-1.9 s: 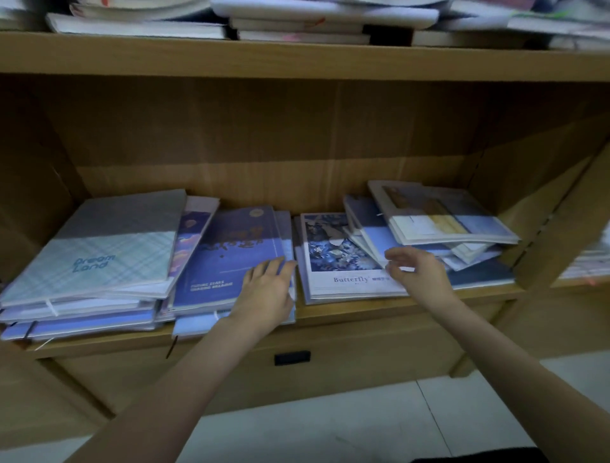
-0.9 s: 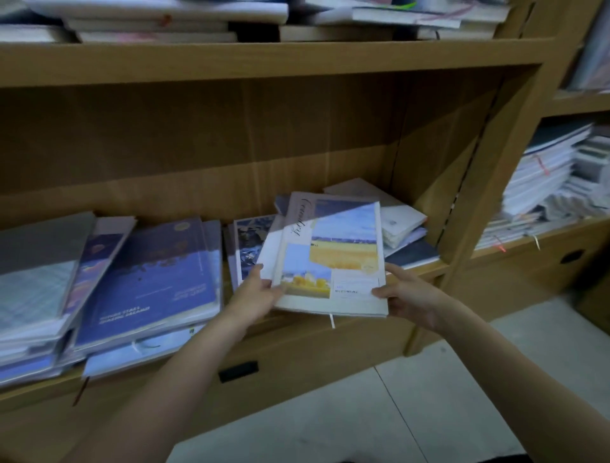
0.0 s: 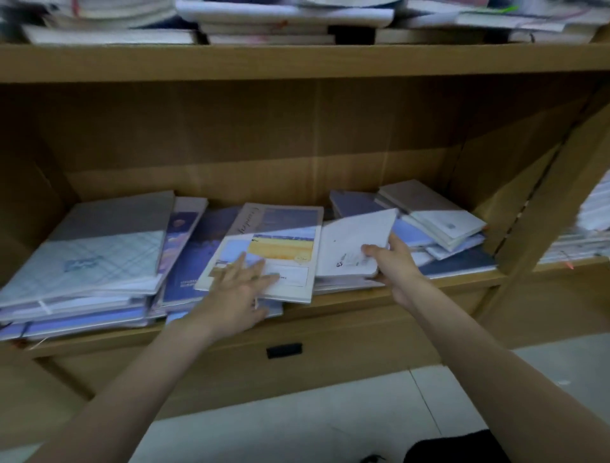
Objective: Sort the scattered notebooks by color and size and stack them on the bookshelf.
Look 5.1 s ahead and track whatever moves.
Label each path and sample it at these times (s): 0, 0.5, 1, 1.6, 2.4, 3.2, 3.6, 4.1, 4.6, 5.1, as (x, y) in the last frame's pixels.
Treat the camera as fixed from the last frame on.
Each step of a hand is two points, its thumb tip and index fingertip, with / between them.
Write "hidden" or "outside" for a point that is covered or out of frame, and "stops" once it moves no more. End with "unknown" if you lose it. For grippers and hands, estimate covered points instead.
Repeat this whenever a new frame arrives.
cream notebook with yellow field pictures: (268, 250) (238, 246) (240, 244) (243, 241) (243, 241) (243, 241) (243, 241) (243, 241) (243, 241) hidden
pale snowy Silent World notebook: (355, 245) (344, 211) (270, 238) (140, 114) outside stops
checked Sunny Beautiful notebook: hidden hidden outside outside outside outside outside outside (327, 293) (247, 251)
left hand: (269, 298)/(276, 259) (260, 259)/(256, 251) (223, 247)/(221, 189) (8, 118)/outside outside outside outside outside (269, 260)/(268, 228) (223, 278)/(235, 259)
right hand: (363, 244)/(367, 232) (384, 233)/(369, 213) (313, 307)/(343, 216) (212, 172)/(212, 56) outside outside outside outside (384, 260)/(380, 260) (297, 269)/(295, 259)

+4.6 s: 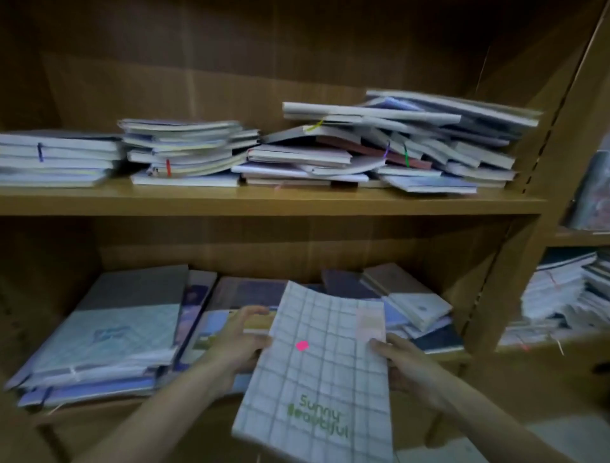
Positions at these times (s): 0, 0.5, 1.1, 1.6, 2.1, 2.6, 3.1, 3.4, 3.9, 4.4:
checked Sunny Beautiful notebook: (319, 372) (254, 330) (267, 241) stops
white notebook with street illustration: (372, 113) (372, 113) (372, 113) (351, 112) (370, 65) (276, 86) (329, 141) (319, 140) (286, 167) (285, 196)
purple In the Wind notebook: (453, 103) (453, 103) (453, 103) (453, 103) (453, 103) (453, 103) (432, 106) (422, 55) outside (330, 127)
left hand: (274, 341)/(274, 313) (229, 351)/(239, 333) (276, 199)/(296, 180) (317, 147)/(335, 113) (342, 130)/(352, 125) (283, 81)/(290, 82) (277, 90)/(283, 101) (263, 106)/(272, 119) (227, 128)/(243, 143) (238, 104)/(258, 134)
right hand: (365, 343)/(362, 341) (294, 346)/(291, 337) (392, 195)/(397, 167) (425, 119)/(398, 99) (406, 28)/(412, 23) (326, 122)/(314, 95) (471, 123)/(458, 103) (478, 44)/(466, 25) (490, 5)/outside (417, 111)/(401, 103)

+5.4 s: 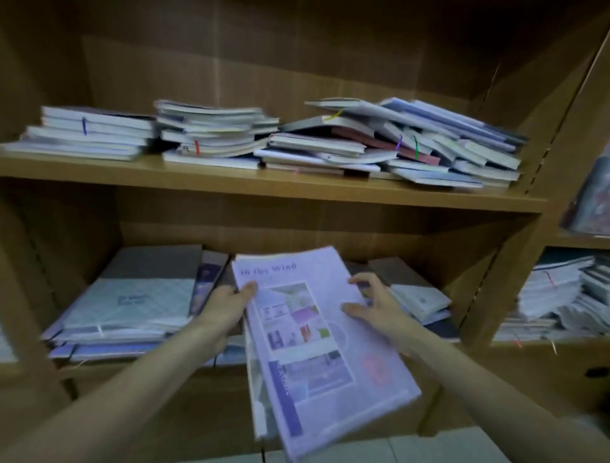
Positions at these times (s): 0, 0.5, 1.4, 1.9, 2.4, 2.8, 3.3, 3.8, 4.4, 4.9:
white notebook with street illustration: (259, 382) (260, 351) hidden hidden hidden hidden hidden hidden hidden hidden
purple In the Wind notebook: (319, 344) (267, 302) (270, 292) (260, 293) (251, 294) stops
white and periwinkle notebook with blue picture: (363, 273) (363, 273) (363, 273) (363, 280) (358, 253) (339, 282) (361, 314) (375, 316) (404, 287) (322, 239)
bunch of small pale gray notebooks: (412, 288) (412, 288) (412, 288) (412, 288) (412, 288) (412, 288) (412, 288) (409, 282) (409, 272) (407, 213)
left hand: (256, 283)/(265, 291) (259, 301)/(256, 282) (298, 305)/(300, 288) (285, 312)/(286, 296) (289, 300)/(288, 269) (326, 279)/(308, 251) (329, 319)/(330, 297) (352, 361)/(352, 305) (353, 290)/(363, 281) (265, 185)/(272, 180)
right hand: (339, 303)/(346, 283) (299, 305)/(300, 294) (347, 299)/(359, 285) (364, 313)/(362, 295) (373, 262)/(370, 256) (341, 308)/(334, 300) (387, 347)/(384, 302) (439, 309)/(411, 281) (443, 272)/(421, 254) (432, 179)/(422, 151)

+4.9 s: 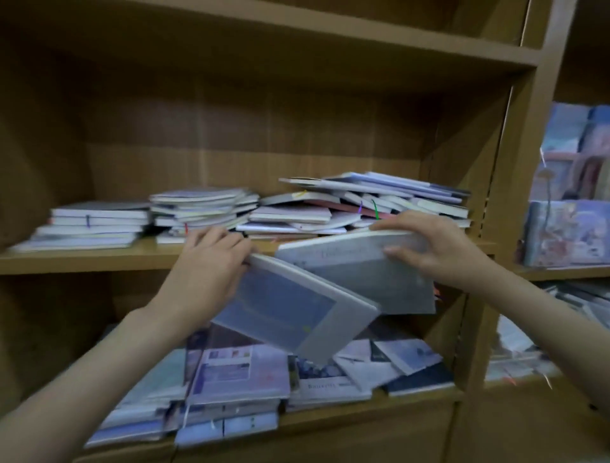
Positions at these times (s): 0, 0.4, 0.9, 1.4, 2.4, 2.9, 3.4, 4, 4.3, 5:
white and periwinkle notebook with blue picture: (291, 307) (163, 262) (87, 291) (159, 243) (322, 363) (248, 344) (249, 344) (247, 349) stops
bunch of small pale gray notebooks: (367, 272) (291, 178) (113, 198) stops
small pink sunset notebook: (353, 349) (353, 349) (353, 349) (353, 349) (353, 349) (353, 349) (325, 328) (334, 334) (332, 335) (364, 355)
left hand: (245, 263)/(250, 257) (78, 207)/(94, 188) (2, 258)/(22, 230) (99, 161)/(100, 133) (286, 362)/(279, 333) (289, 360)/(274, 337) (290, 362)/(275, 338) (286, 366)/(284, 350) (287, 371)/(287, 356) (343, 345)/(344, 354)
right hand: (378, 246)/(366, 225) (330, 135)/(338, 125) (174, 176)/(177, 175) (206, 236)/(214, 240) (341, 365)/(338, 355) (338, 344)/(347, 337) (337, 352)/(346, 345) (354, 354)/(372, 343) (348, 348)/(375, 341) (386, 319)/(389, 313)

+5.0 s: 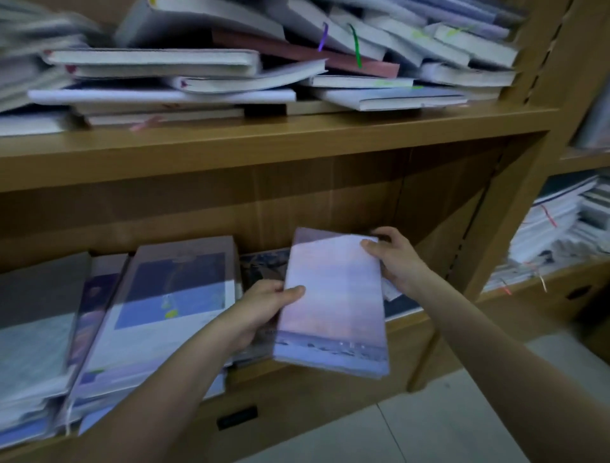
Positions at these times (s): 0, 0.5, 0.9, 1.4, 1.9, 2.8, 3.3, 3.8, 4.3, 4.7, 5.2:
small pink sunset notebook: (334, 301) (296, 308) (302, 357) (150, 252) outside outside stops
small blue cloud notebook: (391, 288) (358, 240) (293, 296) (239, 275) outside outside stops
light blue seaside notebook: outside outside outside outside outside outside outside outside outside outside (332, 87)
white and navy calligraphy notebook: outside outside outside outside outside outside outside outside outside (428, 18) (489, 0)
left hand: (304, 287)/(306, 298) (272, 295)/(264, 300) (285, 305)/(278, 306) (124, 327)/(98, 318) outside outside outside outside outside (426, 6)/outside (221, 81)/(214, 43)
right hand: (365, 242)/(369, 232) (376, 255)/(375, 257) (303, 326)/(299, 321) (234, 336)/(235, 295) outside outside outside (401, 26)/outside (413, 17)/outside (420, 194)/(407, 92) (517, 49)/(507, 64)

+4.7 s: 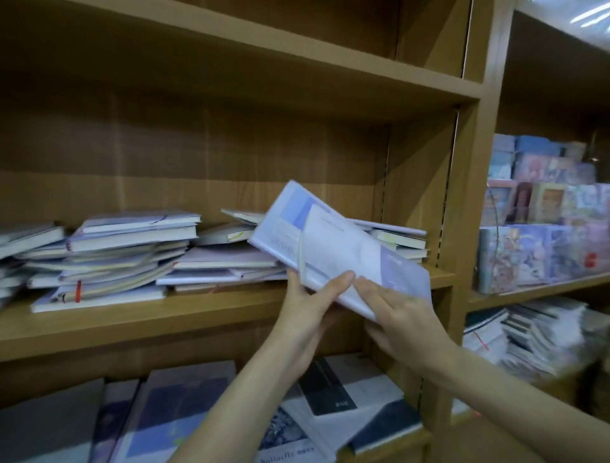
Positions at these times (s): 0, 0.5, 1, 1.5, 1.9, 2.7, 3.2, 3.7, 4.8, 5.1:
light blue seaside notebook: (319, 239) (323, 293) (357, 388) (362, 338) (365, 340) (312, 348) (306, 403) (300, 462) (307, 422) (291, 395)
white and navy calligraphy notebook: (360, 263) (383, 267) (318, 288) (295, 417) (347, 440) (308, 413) (298, 418) (284, 405) (283, 396) (273, 386)
white and black calligraphy notebook: (348, 384) (348, 384) (348, 384) (348, 384) (348, 384) (348, 384) (348, 384) (351, 381) (353, 418) (354, 397)
left hand: (354, 280)/(323, 244) (271, 286)/(267, 266) (266, 278)/(274, 265) (258, 350)/(262, 317) (306, 420)/(300, 390) (270, 386)/(266, 381) outside/(318, 407) outside/(286, 403) (289, 453)/(289, 408) (263, 454)/(274, 410)
right hand: (373, 335)/(357, 284) (395, 282)/(395, 282) (276, 342)/(275, 278) (357, 391)/(357, 347) (398, 382)/(388, 361) (329, 408)/(338, 378) (319, 406)/(312, 397) (335, 422)/(339, 393) outside/(354, 429) (371, 422)/(363, 407)

